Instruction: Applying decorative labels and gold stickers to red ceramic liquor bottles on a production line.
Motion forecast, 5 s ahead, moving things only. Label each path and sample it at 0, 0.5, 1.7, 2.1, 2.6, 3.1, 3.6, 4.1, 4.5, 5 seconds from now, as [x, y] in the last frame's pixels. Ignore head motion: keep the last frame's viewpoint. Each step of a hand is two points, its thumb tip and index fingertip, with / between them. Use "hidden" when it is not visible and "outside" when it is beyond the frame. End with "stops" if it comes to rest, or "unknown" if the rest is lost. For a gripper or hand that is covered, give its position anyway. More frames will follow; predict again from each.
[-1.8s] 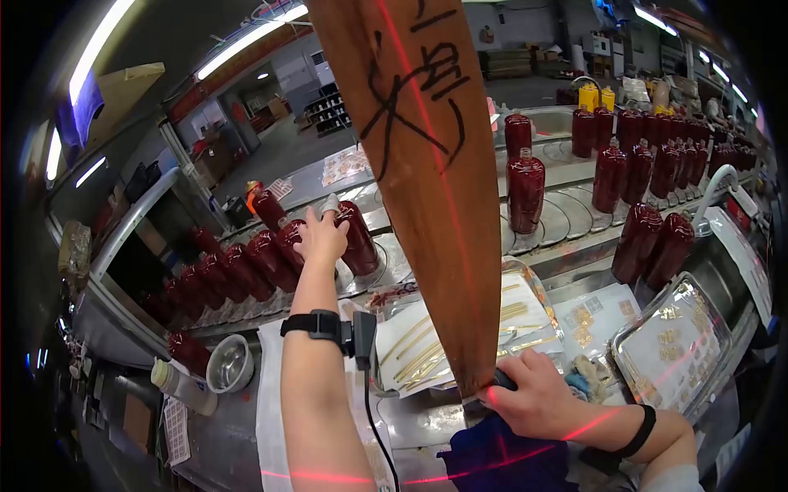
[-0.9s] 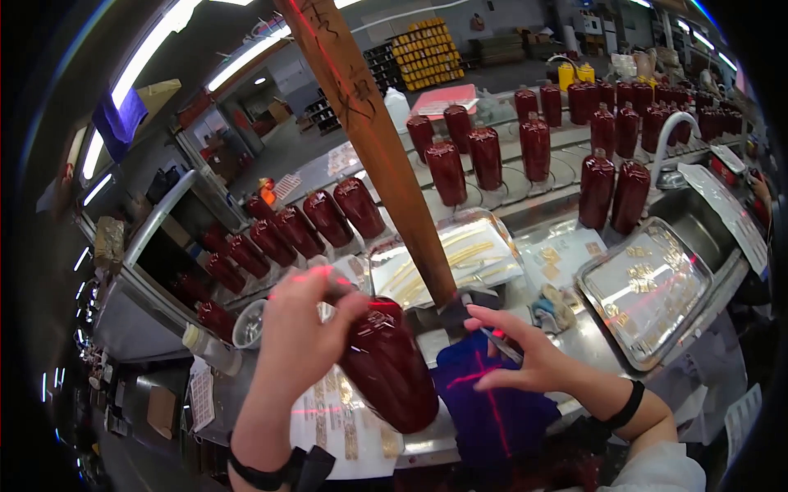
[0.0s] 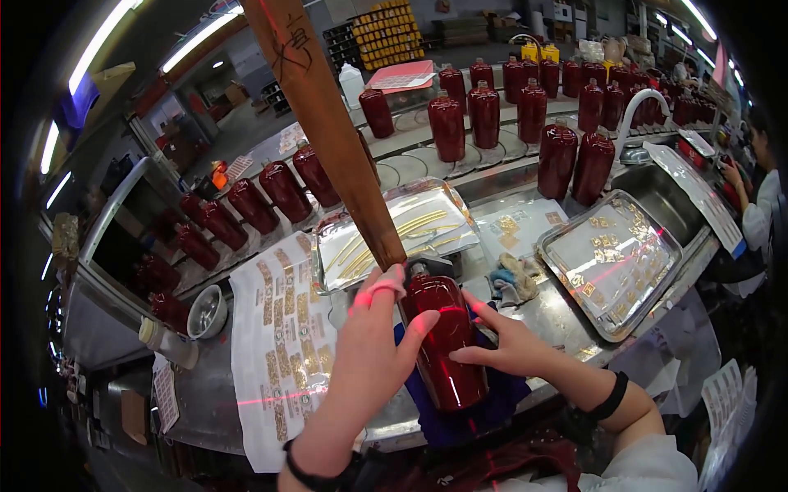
red ceramic bottle: [445, 341] [422, 299] [428, 332] [446, 352] [446, 352] [444, 343] stops
dark flat scraper: [485, 333] hidden [484, 337] [575, 280] [553, 338] [600, 354] [564, 360] [565, 370] [552, 389] [515, 411]
thin gold strip decal: hidden hidden hidden [477, 253] [506, 357] [542, 359] [510, 368] [519, 371] [502, 392] [467, 420]
left hand: [427, 317]/[397, 273] [477, 454]/[420, 395] [295, 226]/[291, 219] [466, 263]/[461, 193] [501, 361]/[486, 326] [431, 345]/[409, 315] [483, 471]/[444, 434] outside/[379, 489] [462, 420]/[428, 350] [454, 430]/[440, 417]
right hand: [454, 359]/[465, 287] [452, 366]/[465, 293] [455, 370]/[467, 297] [546, 290]/[549, 247] [523, 358]/[510, 323] [569, 362]/[561, 326] [535, 375]/[524, 339] [537, 378]/[526, 344] [523, 399]/[506, 367] [491, 423]/[473, 393]

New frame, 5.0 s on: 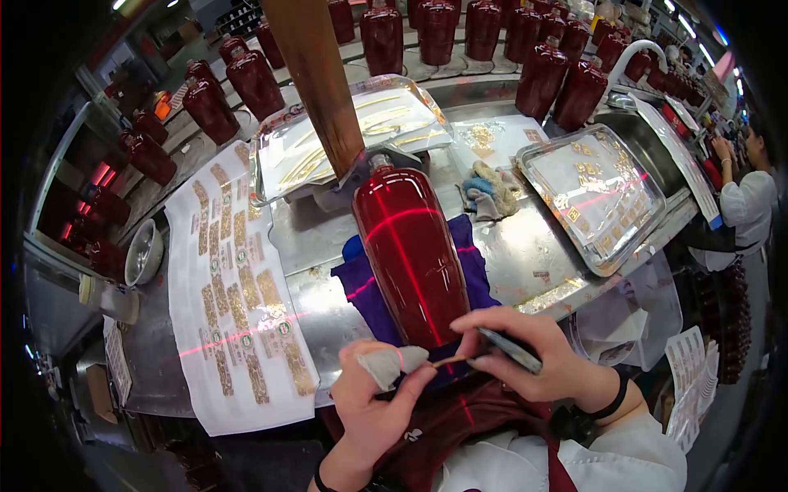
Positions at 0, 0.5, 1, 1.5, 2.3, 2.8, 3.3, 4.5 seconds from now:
dark flat scraper: [510, 349] [508, 322] [511, 323] [508, 319] [518, 306] [514, 301] [507, 300] [522, 298]
thin gold strip decal: [448, 360] [442, 342] [447, 340] [449, 338] [456, 334] [456, 332] [472, 318] [460, 330]
left hand: [430, 372]/[413, 356] [402, 344]/[365, 290] [426, 345]/[369, 279] [427, 340]/[371, 281] [419, 354]/[414, 352] [413, 353]/[423, 352] [444, 337]/[437, 342] [430, 343]/[427, 332]
right hand: [478, 364]/[458, 325] [475, 336]/[463, 295] [477, 335]/[466, 294] [479, 329]/[467, 289] [492, 325]/[477, 282] [490, 321]/[473, 280] [485, 316]/[471, 278] [492, 319]/[480, 280]

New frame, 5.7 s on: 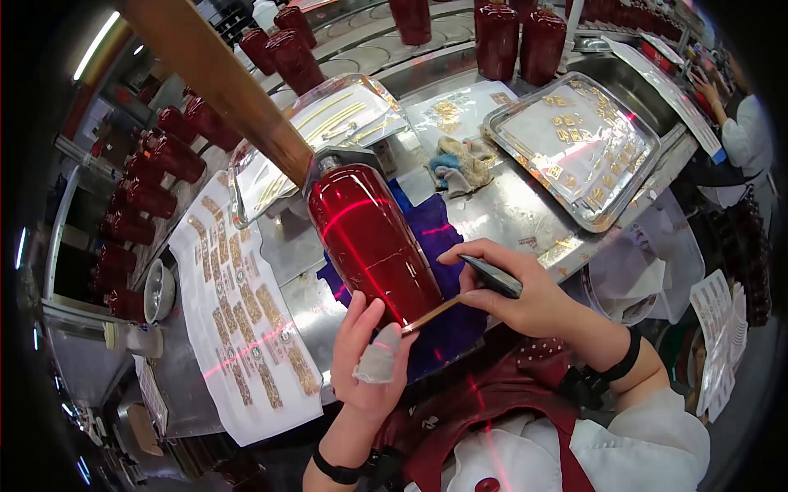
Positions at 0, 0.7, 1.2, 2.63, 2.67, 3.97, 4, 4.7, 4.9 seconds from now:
dark flat scraper: [491, 277] [487, 280] [479, 286] [486, 271] [487, 271] [496, 290] [486, 296] [490, 296] [490, 280]
thin gold strip decal: [431, 315] [439, 311] [433, 316] [433, 315] [434, 314] [437, 311] [436, 311] [419, 327] [418, 325]
left hand: [411, 331]/[395, 320] [421, 329]/[414, 326] [419, 325]/[407, 307] [424, 327]/[346, 247] [425, 326]/[349, 248] [430, 321]/[345, 244] [435, 321]/[345, 246] [440, 325]/[371, 270] [431, 324]/[354, 271]
right hand: [467, 300]/[447, 263] [466, 301]/[444, 265] [458, 308]/[435, 271] [459, 294]/[442, 250] [459, 293]/[441, 249] [473, 300]/[478, 267] [471, 309]/[475, 279] [477, 309]/[479, 284] [474, 291]/[474, 273]

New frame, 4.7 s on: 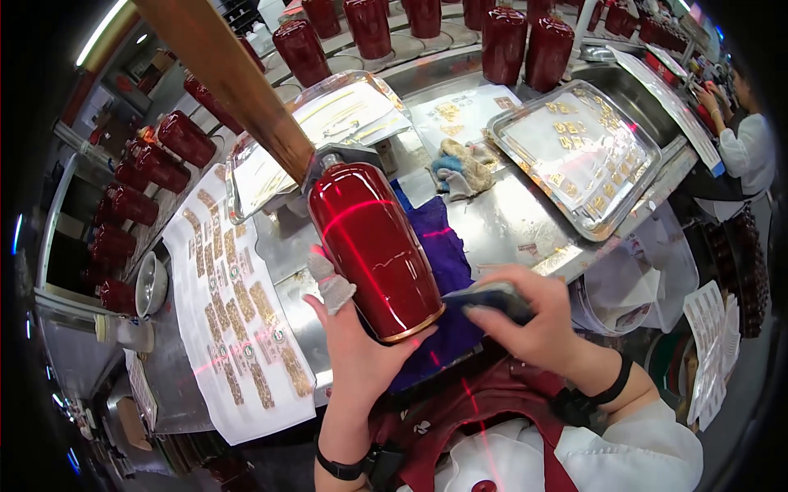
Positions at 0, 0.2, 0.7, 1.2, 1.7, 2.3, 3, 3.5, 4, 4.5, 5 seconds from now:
dark flat scraper: [488, 300] [487, 284] [496, 295] [453, 321] [501, 274] [464, 316] [495, 147] [480, 135] [462, 122] [443, 109] [448, 192]
left hand: [436, 327]/[367, 270] [427, 327]/[350, 271] [434, 325]/[348, 262] [436, 324]/[335, 254] [425, 336]/[341, 270] [435, 333]/[355, 267] [324, 268]/[306, 244] [350, 268]/[350, 251] [352, 275]/[346, 253] [348, 187]/[338, 169] [364, 236]/[313, 182]
right hand: [474, 313]/[477, 288] [471, 295]/[472, 277] [481, 301]/[483, 281] [445, 329]/[442, 307] [491, 281]/[490, 267] [463, 315]/[459, 291] [489, 160]/[500, 141] [473, 101]/[463, 99] [476, 111]/[467, 104] [441, 136]/[411, 125] [405, 212]/[369, 167]

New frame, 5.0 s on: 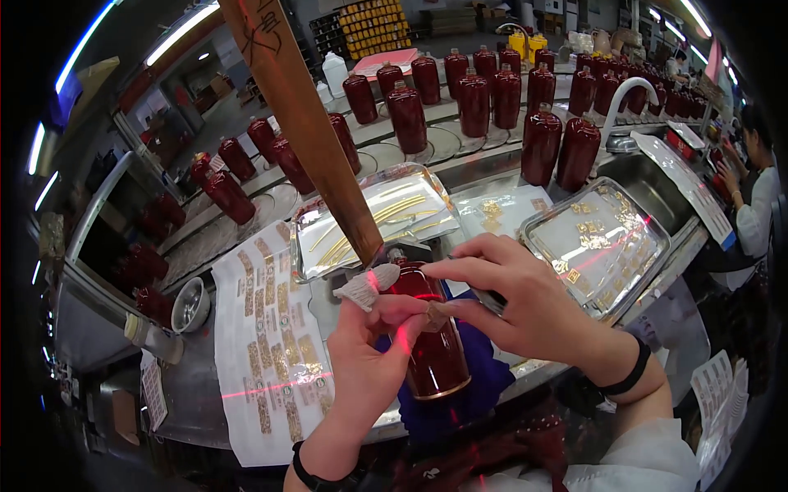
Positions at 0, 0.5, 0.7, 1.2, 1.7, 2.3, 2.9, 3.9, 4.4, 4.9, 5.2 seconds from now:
dark flat scraper: [488, 299] [538, 247] [539, 255] [540, 274] [463, 312] [459, 306] [470, 318] [458, 308] [456, 306] [480, 294] [449, 351]
square gold character decal: [433, 316] [491, 257] [495, 262] [504, 273] [421, 322] stops
left hand: [421, 322]/[387, 274] [368, 316]/[346, 290] [363, 291]/[380, 276] [381, 293]/[390, 284] [421, 329]/[380, 277] [419, 320]/[376, 273] [371, 306]/[371, 275] [401, 307]/[375, 276] [402, 303]/[373, 274] stops
right hand: [455, 309]/[435, 275] [502, 252]/[506, 246] [545, 244]/[549, 243] [517, 276]/[522, 269] [431, 318]/[436, 310] [427, 328]/[438, 274] [449, 290]/[435, 277] [428, 322]/[431, 278] [425, 313]/[432, 277] [466, 299]/[469, 267] [443, 350]/[447, 343]

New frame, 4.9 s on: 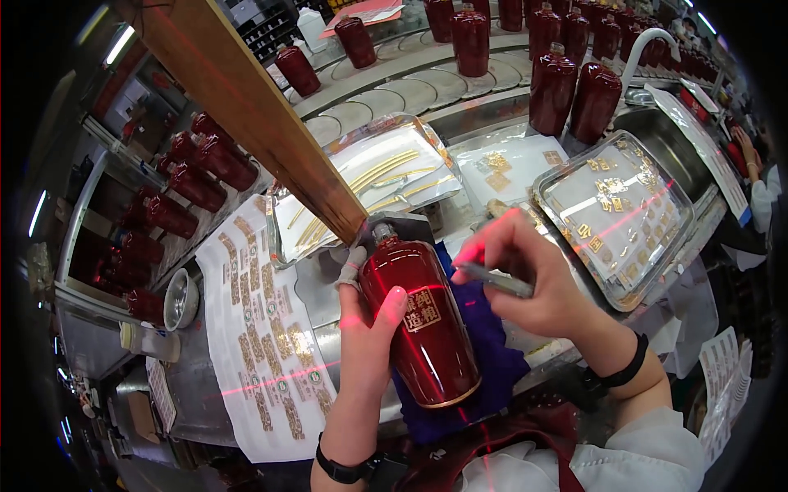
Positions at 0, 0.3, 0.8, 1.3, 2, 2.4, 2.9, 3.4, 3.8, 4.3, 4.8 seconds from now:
red ceramic bottle: [419, 321] [420, 321] [423, 323] [418, 322] [420, 322] [419, 321] [409, 305] [420, 321] [415, 320] [403, 299] [437, 304]
dark flat scraper: [495, 280] [456, 354] [461, 279] [406, 320] [461, 296] [416, 341] [523, 275] [589, 224] hidden hidden hidden
left hand: [400, 290]/[363, 250] [401, 287]/[366, 251] [419, 317]/[379, 270] [393, 319]/[369, 263] [412, 325]/[360, 254] [353, 296]/[365, 254] [358, 292]/[391, 262] [332, 310]/[342, 282] [356, 291]/[372, 266] [356, 285]/[365, 263] [489, 311]/[464, 252]
right hand: [477, 287]/[481, 246] [450, 351]/[455, 346] [448, 299]/[441, 274] [434, 311]/[408, 308] [452, 308]/[444, 287] [449, 343]/[425, 344] [438, 398]/[414, 400] [575, 241]/[572, 213] [597, 191]/[588, 173] [599, 173]/[599, 168] [506, 304]/[509, 285]

